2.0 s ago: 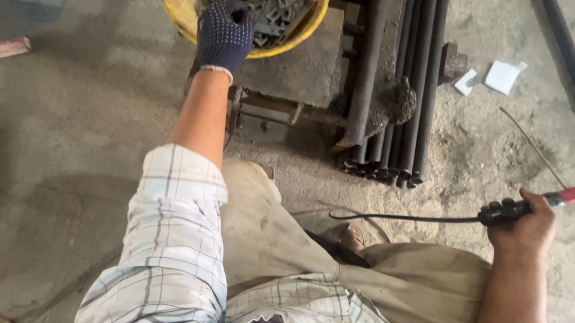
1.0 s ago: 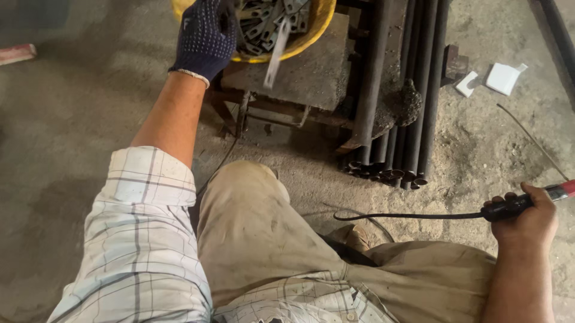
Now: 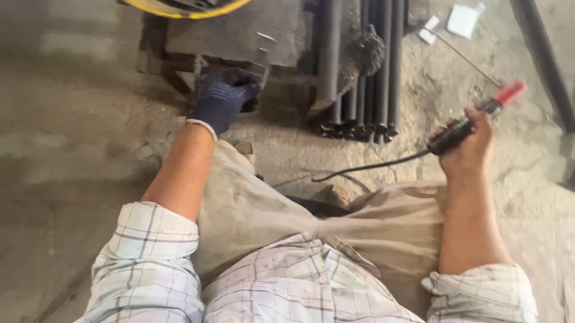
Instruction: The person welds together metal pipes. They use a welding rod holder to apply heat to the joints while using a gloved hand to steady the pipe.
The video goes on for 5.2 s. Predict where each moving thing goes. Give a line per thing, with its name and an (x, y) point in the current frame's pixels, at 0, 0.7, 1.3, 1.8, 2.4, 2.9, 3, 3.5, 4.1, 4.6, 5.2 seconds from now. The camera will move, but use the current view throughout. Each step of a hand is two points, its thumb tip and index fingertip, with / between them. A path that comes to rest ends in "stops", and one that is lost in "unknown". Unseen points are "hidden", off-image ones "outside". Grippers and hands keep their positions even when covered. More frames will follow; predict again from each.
red and black welding rod holder: (476, 118) (417, 129) (393, 140) (393, 140) (393, 140) (389, 140) (390, 140) (424, 133) (388, 146) (388, 144) (396, 144)
flat slotted metal plate: (262, 57) (326, 85) (328, 83) (329, 85) (329, 85) (329, 85) (328, 85) (327, 86) hidden hidden hidden
left hand: (255, 89)/(254, 84) (300, 84)/(299, 78) (297, 86)/(295, 88) (301, 86)/(297, 72) (306, 85)/(301, 73) (303, 85)/(297, 72) (303, 85)/(297, 72) (300, 84)/(296, 71) (306, 85)/(305, 79) stops
right hand: (471, 111)/(465, 115) (378, 152)/(415, 129) (363, 164)/(394, 126) (361, 163)/(391, 129) (362, 164)/(388, 133) (360, 164)/(391, 129) (361, 161)/(388, 136) (393, 143)/(419, 124) (358, 163)/(380, 149) (359, 166)/(380, 134) (365, 163)/(385, 151)

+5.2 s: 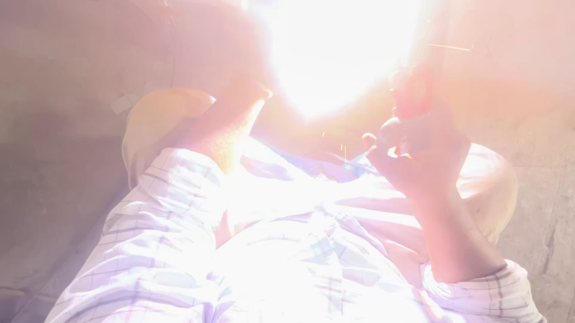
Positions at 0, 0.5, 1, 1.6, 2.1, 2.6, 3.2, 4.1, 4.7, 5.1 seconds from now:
red and black welding rod holder: (409, 112) (428, 101) (474, 49) outside outside outside outside outside outside (479, 3)
flat slotted metal plate: hidden (326, 37) (339, 26) (339, 21) (347, 15) hidden hidden (342, 25) (361, 26) (361, 26)
left hand: (296, 36)/(297, 22) (297, 36)/(295, 23) (299, 43)/(289, 32) (301, 59)/(282, 52) (308, 56)/(284, 46) (299, 49)/(286, 49) (305, 52)/(288, 49) (307, 62)/(285, 56) (296, 115)/(280, 103) (292, 115)/(280, 105)
right hand: (369, 134)/(395, 121) (385, 124)/(430, 91) (430, 81)/(492, 38) (415, 48)/outside (414, 51)/outside (420, 44)/outside (422, 39)/outside (438, 38)/outside (447, 47)/outside (444, 49)/outside

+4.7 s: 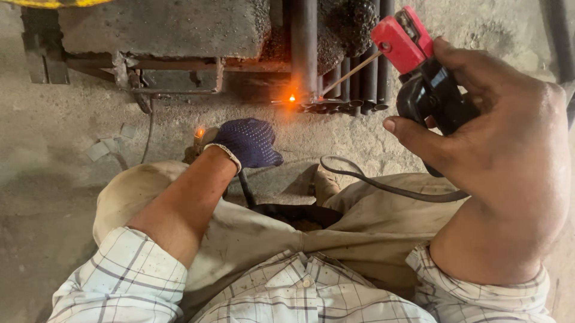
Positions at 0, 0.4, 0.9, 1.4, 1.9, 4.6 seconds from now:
red and black welding rod holder: (422, 74) (420, 81) (427, 85) (430, 88) (430, 89) (368, 169)
right hand: (397, 119)/(436, 45) (392, 125)/(417, 55) (401, 133)/(438, 65) (403, 132)/(435, 65) (401, 128)/(438, 61) (341, 178)/(372, 139)

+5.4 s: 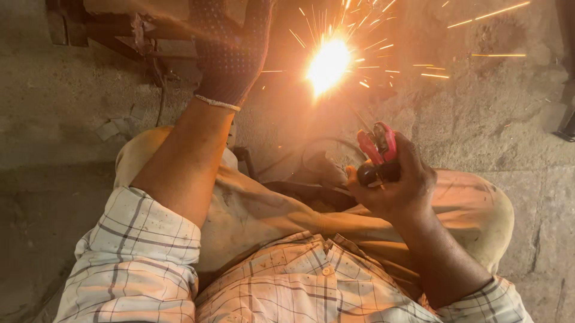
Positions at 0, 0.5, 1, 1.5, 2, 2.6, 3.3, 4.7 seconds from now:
red and black welding rod holder: (379, 160) (522, 130) (479, 143) (455, 172) (484, 197) (491, 169) (489, 162) (475, 144)
dark steel pipe: (331, 22) (331, 22) outside outside (568, 31) stops
flat slotted metal plate: (330, 83) (330, 83) (288, 98) (299, 75) (534, 106) stops
right hand: (354, 169)/(383, 132) (563, 108)/(539, 109) (508, 125)/(487, 129) (478, 161)/(457, 162) (507, 191)/(488, 190) (507, 160)/(494, 162) (503, 154)/(492, 154) (486, 128)/(475, 132)

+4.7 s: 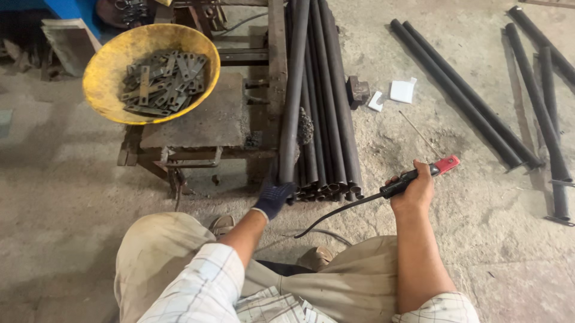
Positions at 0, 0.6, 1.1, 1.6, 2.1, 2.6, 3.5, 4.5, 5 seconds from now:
red and black welding rod holder: (419, 177) (417, 170) (411, 155) (416, 153) (417, 153) (418, 168) (408, 164) (352, 173) (332, 181)
dark steel pipe: (294, 88) (273, 85) (275, 120) (276, 138) (283, 149) stops
flat slotted metal plate: (145, 85) (145, 85) (145, 85) (154, 90) (162, 94) (170, 98) (205, 107) (287, 159) (290, 160)
left hand: (296, 186)/(288, 169) (289, 167)/(294, 168) (287, 167)/(291, 164) (264, 153)/(271, 146) (259, 163)/(253, 164) (170, 108)/(166, 110) (217, 128)/(218, 128) (272, 160)/(270, 157) (273, 159)/(270, 163)
right hand: (418, 163)/(415, 169) (413, 156)/(418, 162) (405, 145)/(407, 149) (409, 142)/(409, 149) (411, 142)/(413, 148) (412, 157)/(418, 156) (400, 157)/(406, 158) (334, 190)/(351, 173) (320, 203)/(331, 172)

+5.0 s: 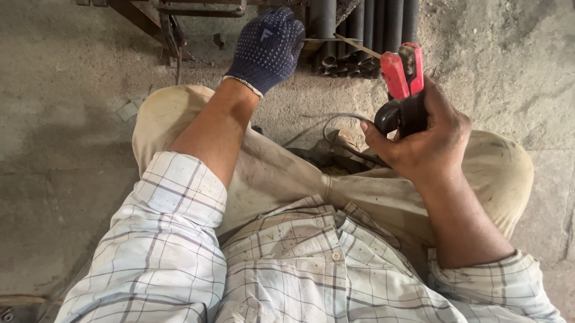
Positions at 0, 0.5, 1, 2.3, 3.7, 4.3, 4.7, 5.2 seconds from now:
red and black welding rod holder: (402, 92) (396, 93) (392, 94) (388, 97) (425, 70) (407, 37) (402, 31) (410, 27)
flat slotted metal plate: (327, 39) (328, 39) (329, 40) hidden (325, 48) (341, 34) (341, 34) hidden
left hand: (297, 32)/(292, 37) (300, 32)/(292, 37) (301, 36)/(295, 36) (303, 38)/(297, 36) (301, 55)/(295, 34) (277, 8)/(275, 1) outside outside
right hand: (371, 120)/(405, 77) (365, 123)/(400, 75) (363, 123)/(393, 75) (362, 120)/(385, 89) (389, 103)/(457, 52) (383, 83)/(416, 13) (387, 70)/(409, 24) (395, 63)/(407, 16)

